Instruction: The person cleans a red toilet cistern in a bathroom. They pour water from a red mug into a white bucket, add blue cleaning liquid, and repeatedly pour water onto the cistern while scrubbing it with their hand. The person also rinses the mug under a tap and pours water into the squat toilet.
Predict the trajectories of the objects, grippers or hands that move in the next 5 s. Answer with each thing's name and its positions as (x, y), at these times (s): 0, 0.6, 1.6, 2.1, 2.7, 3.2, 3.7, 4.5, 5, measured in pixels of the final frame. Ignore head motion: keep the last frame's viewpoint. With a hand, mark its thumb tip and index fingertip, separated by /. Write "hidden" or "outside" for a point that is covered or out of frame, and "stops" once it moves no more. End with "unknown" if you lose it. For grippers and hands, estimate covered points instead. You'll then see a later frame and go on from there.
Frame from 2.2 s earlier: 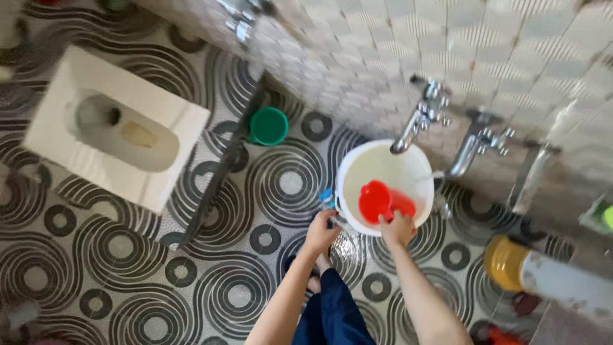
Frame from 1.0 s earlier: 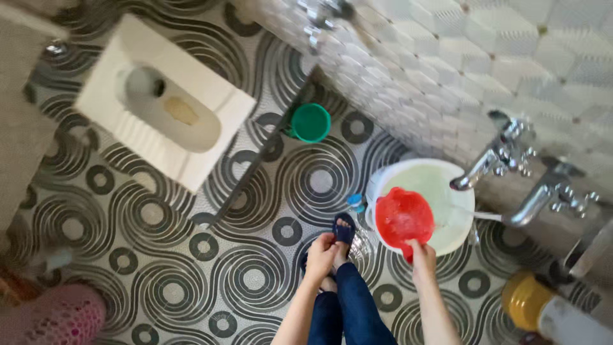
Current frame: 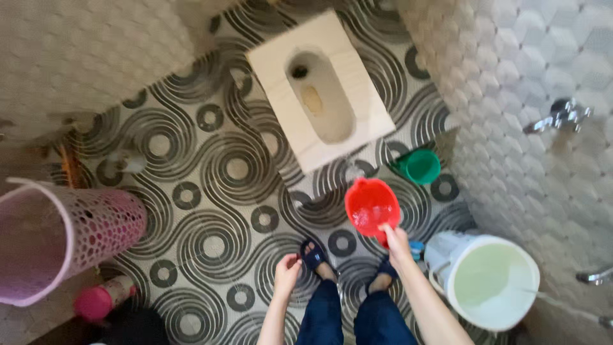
red plastic mug: (373, 208) (361, 200) (157, 49) outside outside outside outside outside outside
left hand: (302, 258)/(302, 253) (316, 228)/(316, 229) (157, 83)/(177, 98) outside/(146, 3) outside outside outside outside outside
right hand: (381, 226)/(378, 226) (372, 212)/(367, 219) (127, 102)/(142, 100) outside outside outside outside outside outside

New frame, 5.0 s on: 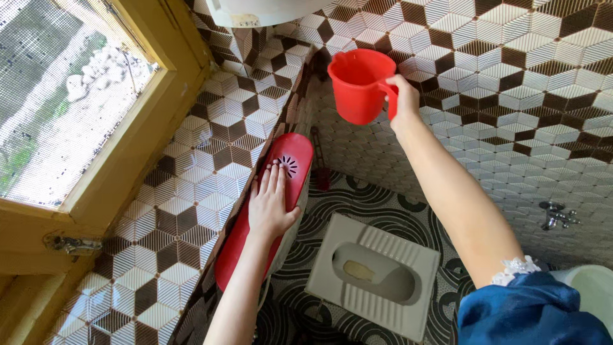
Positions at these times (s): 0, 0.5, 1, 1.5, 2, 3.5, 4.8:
red plastic mug: (362, 86) (342, 111) (373, 139) (401, 117) (367, 170) (319, 287) (305, 307)
left hand: (297, 209)/(278, 163) (298, 208)/(279, 163) (298, 208)/(279, 163) (298, 208)/(278, 163) (298, 206)/(279, 160) (210, 332)/(219, 301) (239, 242)/(244, 237)
right hand: (391, 77)/(388, 79) (363, 93)/(363, 99) (380, 113)/(380, 113) (435, 132)/(434, 133) (377, 159)/(376, 162) (339, 288)/(336, 289) (323, 311)/(324, 304)

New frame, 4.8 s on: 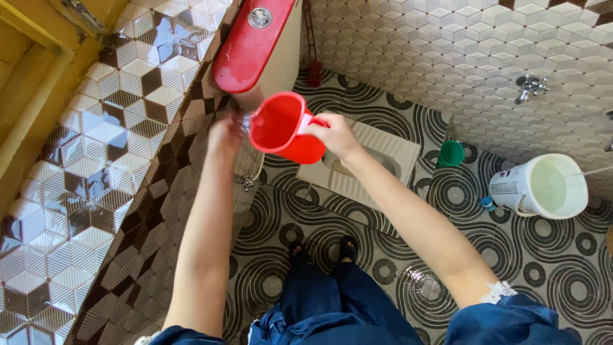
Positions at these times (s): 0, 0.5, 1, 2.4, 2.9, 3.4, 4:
red plastic mug: (287, 128) (356, 170) (319, 141) (382, 208) (356, 162) outside outside
left hand: (228, 110)/(233, 106) (220, 124)/(223, 118) (228, 146)/(231, 143) (260, 192)/(262, 190) (259, 192)/(261, 189) (254, 148)/(252, 134) (260, 81)/(259, 50)
right hand: (304, 130)/(304, 130) (361, 170)/(361, 171) (320, 143)/(323, 144) (376, 211)/(385, 208) (353, 174)/(360, 170) (251, 21)/(254, 14) (237, 12)/outside

